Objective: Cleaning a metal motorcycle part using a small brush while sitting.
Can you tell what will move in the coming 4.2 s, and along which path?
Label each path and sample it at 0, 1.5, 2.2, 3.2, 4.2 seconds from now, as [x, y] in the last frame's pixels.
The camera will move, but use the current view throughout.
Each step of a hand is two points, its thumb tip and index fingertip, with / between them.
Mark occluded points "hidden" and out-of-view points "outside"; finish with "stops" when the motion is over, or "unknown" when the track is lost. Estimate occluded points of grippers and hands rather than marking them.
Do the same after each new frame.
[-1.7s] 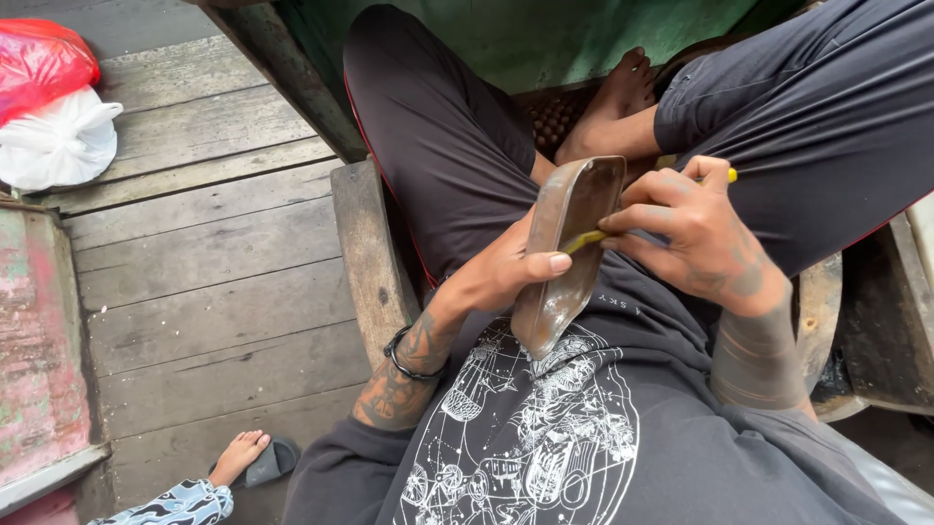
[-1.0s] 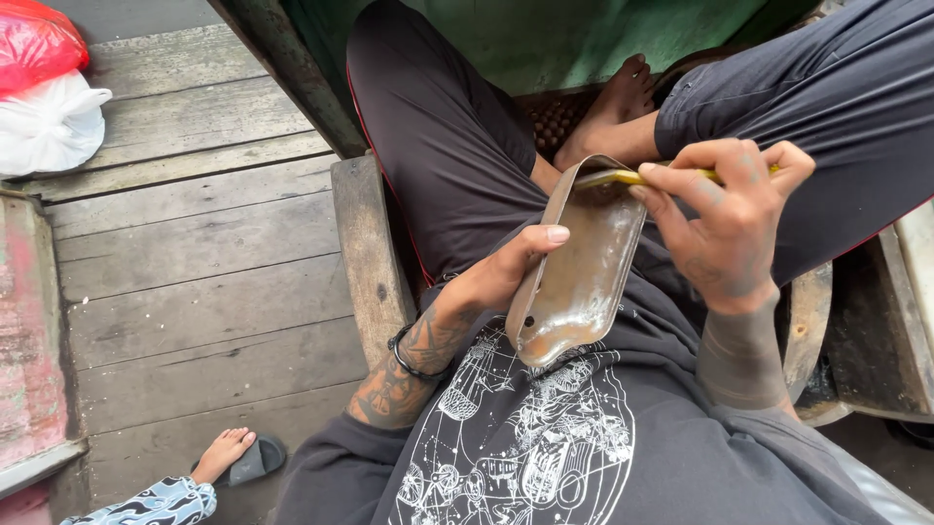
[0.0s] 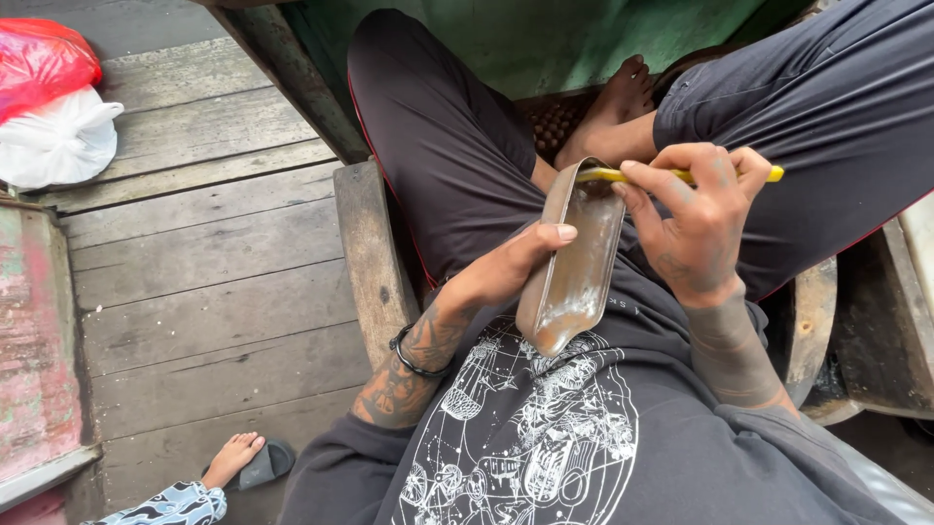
metal motorcycle cover: [575, 258] [564, 237] [529, 191] [552, 205] [566, 220]
small yellow brush: [679, 175] [658, 199] [616, 244] [588, 254] [632, 228]
left hand: [572, 229]/[601, 232] [587, 224]/[583, 168] [556, 204]/[513, 109] [565, 244]/[501, 107] [554, 200]/[586, 205]
right hand: [618, 175]/[624, 166] [611, 191]/[624, 182] [582, 240]/[590, 235] [574, 248]/[562, 246] [590, 255]/[583, 248]

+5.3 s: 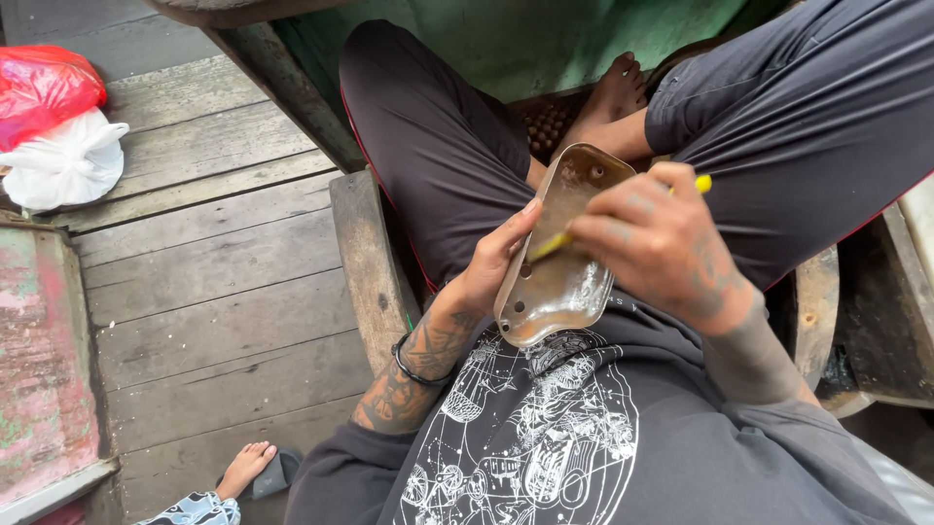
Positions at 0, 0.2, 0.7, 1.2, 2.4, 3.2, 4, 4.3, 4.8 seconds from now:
metal motorcycle cover: [563, 246] [563, 250] [562, 248] [559, 245] [485, 240] [469, 236] [472, 246] [474, 232] [466, 226]
small yellow brush: [620, 219] [613, 243] [592, 274] [598, 268] [627, 256] [630, 267] [617, 261] [620, 249] [635, 257]
left hand: [540, 205]/[579, 203] [542, 207]/[579, 233] [540, 207]/[559, 248] [539, 212]/[570, 246] [420, 230]/[506, 201] [517, 303]/[432, 200] [459, 279]/[399, 204] [456, 278]/[397, 201] [465, 275]/[399, 188]
right hand: [571, 231]/[573, 228] [565, 259]/[564, 246] [569, 269]/[552, 275] [560, 282]/[550, 277] [576, 256]/[569, 254] [580, 267]/[573, 261] [568, 263]/[562, 256] [571, 257]/[563, 249] [576, 258]/[575, 257]

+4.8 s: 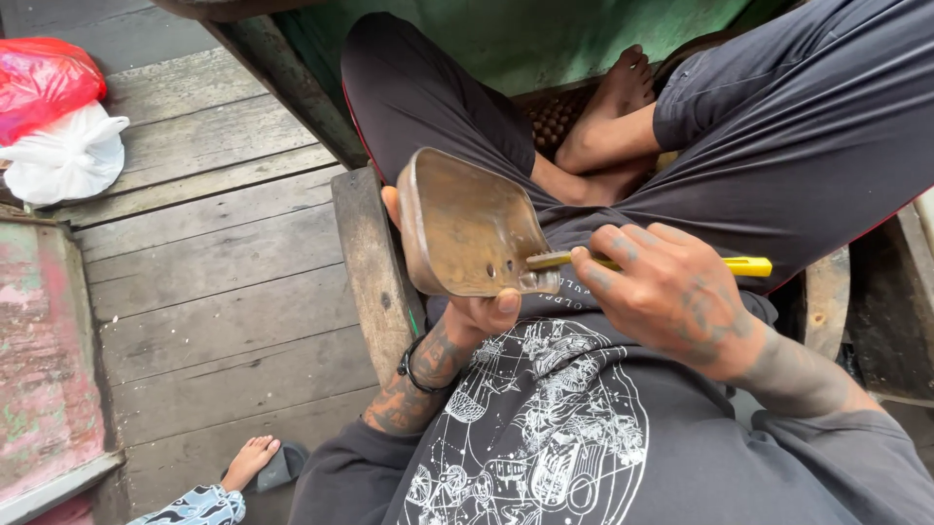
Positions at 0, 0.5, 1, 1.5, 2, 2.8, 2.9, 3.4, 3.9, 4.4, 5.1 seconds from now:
metal motorcycle cover: [471, 227] [489, 229] [513, 214] [548, 223] [560, 249] [574, 236] [565, 223] [555, 228] [544, 223] [553, 232] [519, 199]
small yellow brush: [647, 262] [624, 252] [652, 202] [607, 226] [601, 234] [597, 233] [594, 259] [579, 242] [567, 248] [587, 217] [626, 246]
left hand: [470, 277]/[404, 188] [522, 293]/[431, 161] [523, 282]/[458, 140] [528, 212]/[570, 191] [540, 218]/[578, 244] [564, 232]/[585, 182] [559, 239]/[571, 185] [563, 249]/[548, 161] [547, 252]/[520, 159] [542, 256]/[537, 149] [533, 237]/[478, 128]
right hand: [585, 263]/[584, 262] [567, 243]/[566, 242] [593, 217]/[588, 213] [578, 243]/[567, 246] [577, 241]/[555, 250] [574, 219]/[578, 207] [563, 238]/[564, 232] [554, 206]/[557, 191] [547, 232]/[549, 218] [553, 218]/[551, 204] [569, 253]/[563, 249]

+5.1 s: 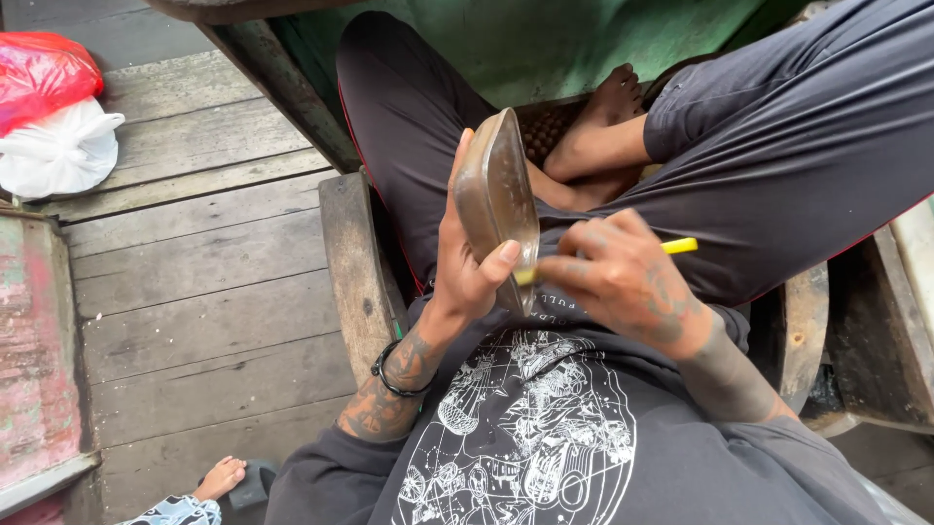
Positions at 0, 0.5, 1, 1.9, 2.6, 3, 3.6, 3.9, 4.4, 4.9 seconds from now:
metal motorcycle cover: [499, 209] [481, 221] [479, 246] [486, 276] [511, 225] [516, 223] [527, 238] [534, 249] [541, 265] [543, 261]
small yellow brush: [606, 260] [596, 274] [601, 260] [615, 241] [616, 233] [614, 247] [598, 257] [592, 255] [593, 231] [582, 277]
left hand: [512, 247]/[461, 137] [532, 284]/[424, 178] [537, 300]/[438, 224] [545, 326]/[401, 254] [551, 290]/[479, 161] [532, 235]/[502, 138] [520, 206]/[552, 199] [519, 206]/[562, 228] [542, 208]/[569, 254] [535, 213]/[569, 258]
right hand: [549, 264]/[544, 260] [547, 269]/[539, 265] [553, 256]/[545, 254] [560, 240]/[549, 240] [562, 237]/[561, 237] [561, 251]/[560, 250] [549, 266]/[540, 261] [542, 273]/[537, 266] [546, 260]/[540, 254] [537, 284]/[531, 278]

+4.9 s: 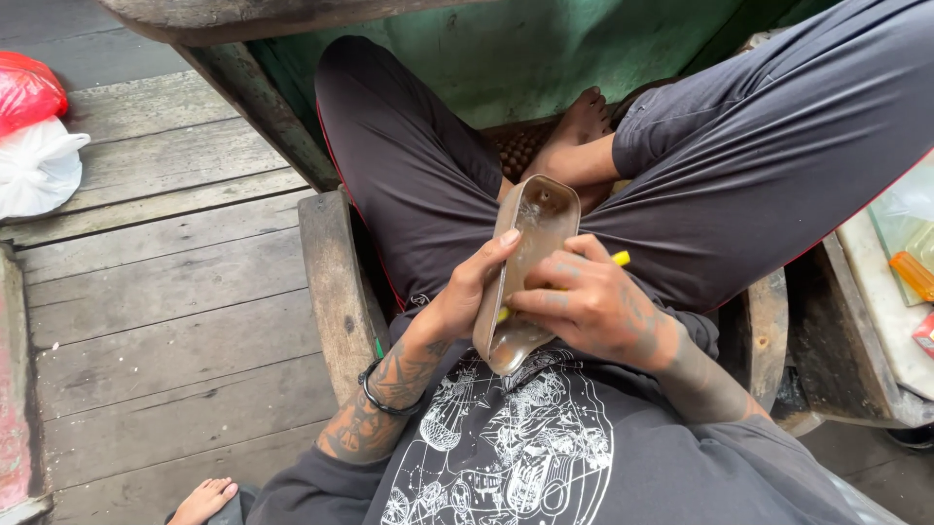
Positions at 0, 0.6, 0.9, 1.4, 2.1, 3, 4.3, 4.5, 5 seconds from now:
metal motorcycle cover: [525, 271] [522, 267] [519, 257] [510, 256] [513, 261] [513, 263] stops
small yellow brush: [563, 286] [581, 281] [602, 294] [600, 273] [598, 295] [601, 304] [611, 284] [607, 290] [617, 247]
left hand: [517, 225]/[551, 268] [515, 228]/[548, 257] [523, 231]/[533, 190] [520, 233]/[518, 179] [530, 239]/[524, 178] [529, 241]/[524, 181] [535, 252]/[536, 187] stops
right hand: [520, 294]/[515, 289] [536, 288]/[528, 282] [550, 285]/[557, 285] [548, 276]/[561, 279] [539, 296]/[554, 297] [549, 297]/[558, 298] [556, 299]/[564, 291] [556, 298]/[566, 292] [561, 258]/[562, 252]

